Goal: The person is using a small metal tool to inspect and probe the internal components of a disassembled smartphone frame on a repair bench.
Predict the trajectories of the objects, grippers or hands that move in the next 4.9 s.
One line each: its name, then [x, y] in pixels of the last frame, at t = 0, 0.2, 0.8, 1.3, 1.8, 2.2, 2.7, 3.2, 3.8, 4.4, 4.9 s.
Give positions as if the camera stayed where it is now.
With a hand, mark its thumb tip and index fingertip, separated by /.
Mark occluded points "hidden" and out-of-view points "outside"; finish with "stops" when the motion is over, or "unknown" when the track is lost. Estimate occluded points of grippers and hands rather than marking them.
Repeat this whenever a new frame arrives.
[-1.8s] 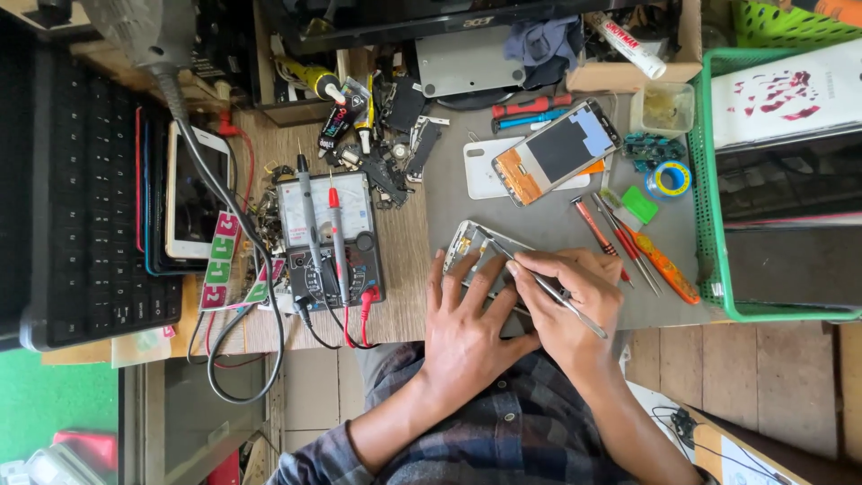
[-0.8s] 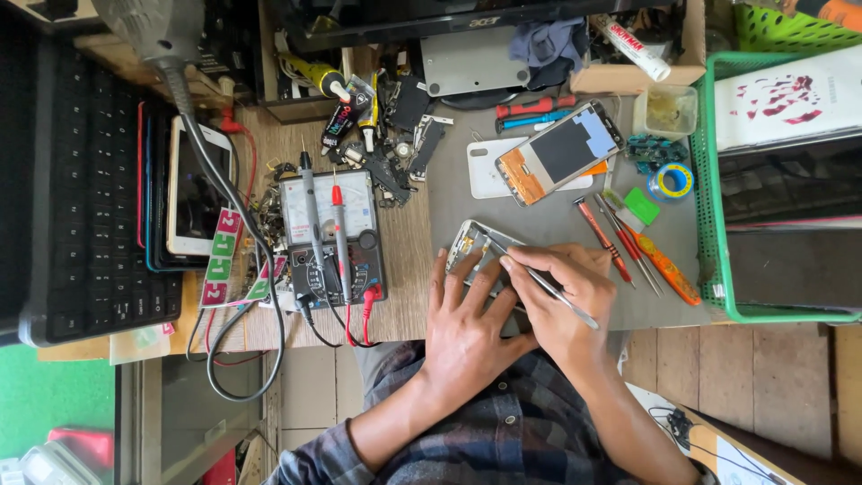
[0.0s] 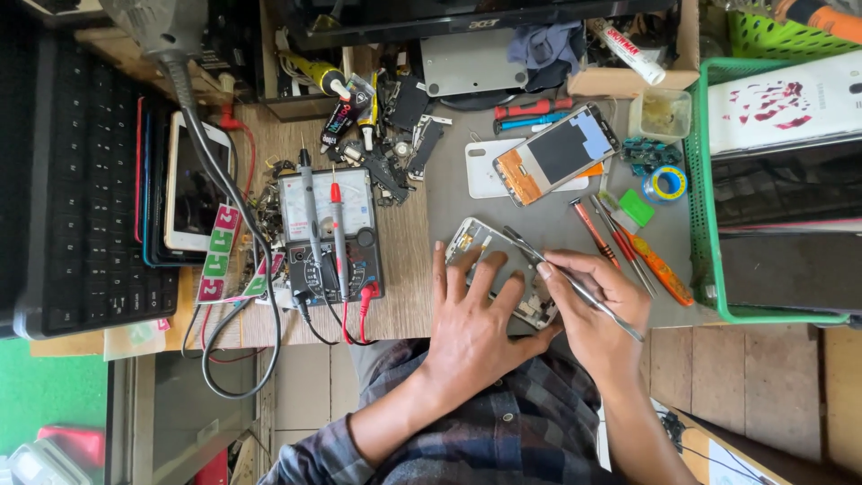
slim metal blade tool: [572, 283] [579, 322] [551, 292] [548, 287] [550, 288] [547, 289] [549, 282] [559, 273] [575, 262] [579, 256] [582, 257]
left hand: [556, 322]/[516, 283] [516, 349]/[514, 292] [516, 341]/[514, 290] [514, 342]/[511, 292] [515, 341]/[513, 290] [515, 341]/[519, 284] [515, 341]/[513, 292] [507, 350]/[502, 299] [519, 343]/[499, 305] stops
right hand: [541, 274]/[546, 257] [542, 303]/[546, 289] [527, 270]/[534, 257] [523, 267]/[529, 255] [529, 265]/[534, 255] [528, 265]/[532, 259] [524, 264]/[528, 251] [530, 262]/[534, 249] [543, 250]/[541, 242] [547, 246]/[545, 237] [548, 244]/[548, 238]

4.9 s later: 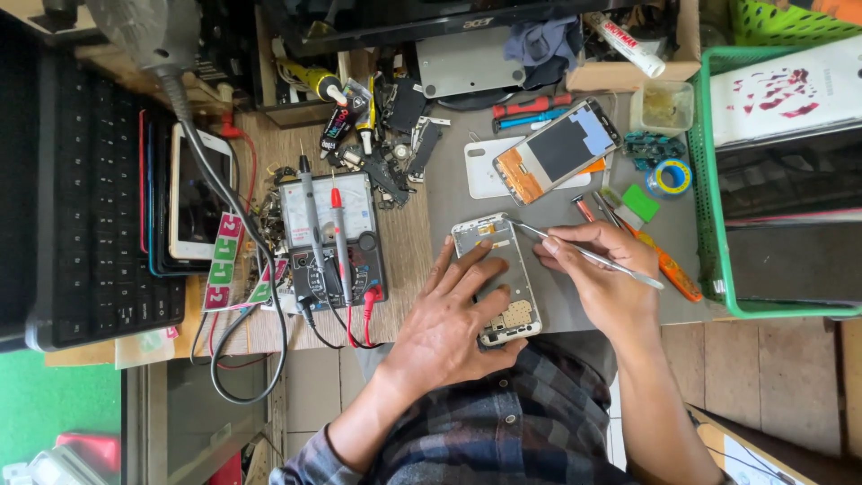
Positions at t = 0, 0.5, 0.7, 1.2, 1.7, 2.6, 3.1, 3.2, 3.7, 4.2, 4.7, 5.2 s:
slim metal blade tool: [586, 255] [583, 257] [584, 255] [584, 254] [575, 258] [574, 251] [581, 252] [580, 253] [571, 252] [583, 252] [576, 267] [572, 273]
left hand: [524, 341]/[502, 303] [522, 341]/[503, 303] [522, 340]/[503, 302] [523, 339]/[502, 304] [523, 340]/[503, 303] [524, 338]/[501, 302] [526, 336]/[501, 300] [524, 334]/[502, 301] [520, 336]/[500, 302] [518, 341]/[505, 300] [543, 356]/[529, 285] [507, 325]/[516, 287]
right hand: [551, 243]/[551, 236] [548, 246]/[545, 237] [551, 246]/[547, 235] [551, 245]/[550, 236] [543, 253]/[540, 243] [542, 246]/[539, 234] [550, 244]/[545, 234] [546, 244]/[545, 236] [538, 245]/[539, 236] [545, 241]/[548, 232] [537, 251]/[546, 242] [539, 256]/[543, 251]

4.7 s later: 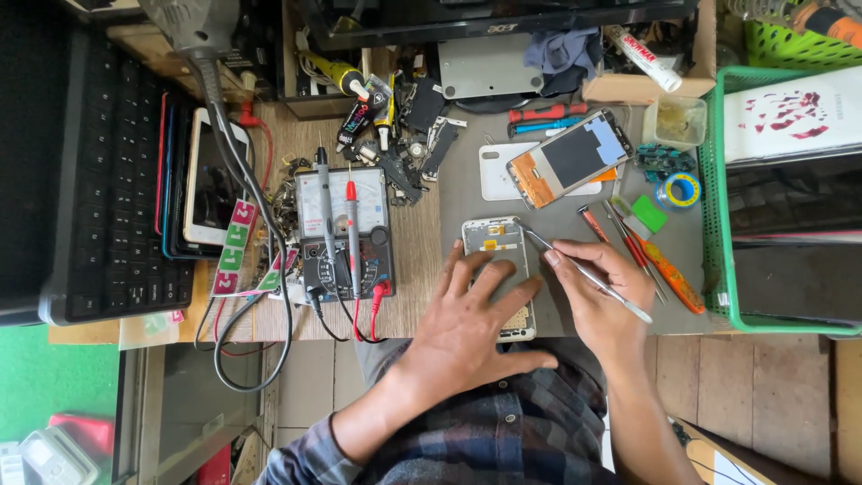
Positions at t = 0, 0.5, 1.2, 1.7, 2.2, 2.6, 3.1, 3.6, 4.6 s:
disassembled smartphone frame: [498, 280] [489, 276] [486, 277] [486, 277] [478, 273] stops
slim metal blade tool: [583, 272] [579, 278] [568, 291] [567, 290] [582, 297] [579, 305] [572, 310] [572, 311] [585, 311]
left hand: [546, 359]/[536, 287] [512, 327]/[523, 290] [504, 329]/[518, 292] [501, 330]/[515, 296] [484, 332]/[512, 279] [472, 328]/[508, 283] [463, 318]/[504, 283] stops
right hand: [546, 255]/[555, 247] [547, 260]/[552, 255] [543, 265]/[548, 262] [544, 267]/[547, 262] [550, 274]/[554, 269] [550, 284]/[554, 278] [544, 290]/[554, 286] [544, 290]/[553, 285] [551, 289]/[561, 282]

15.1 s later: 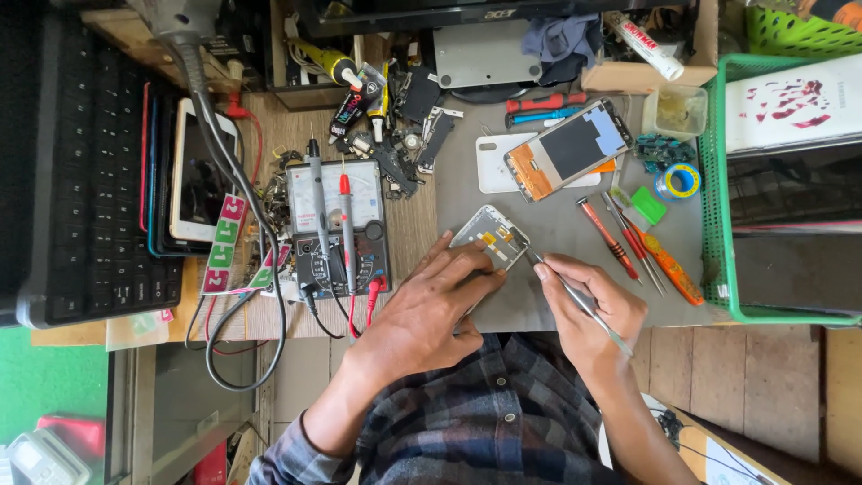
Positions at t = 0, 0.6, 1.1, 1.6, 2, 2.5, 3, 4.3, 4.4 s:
slim metal blade tool: [572, 294] [573, 297] [574, 294] [580, 307] [570, 307] [559, 299] [559, 302] [539, 278] [545, 283]
right hand: [539, 271]/[548, 259] [538, 273]/[548, 258] [541, 271]/[546, 259] [552, 281]/[561, 275] [544, 281]/[552, 278] [534, 270]/[541, 267] [534, 274]/[542, 270] [515, 252]/[522, 249] [520, 261]/[528, 254]

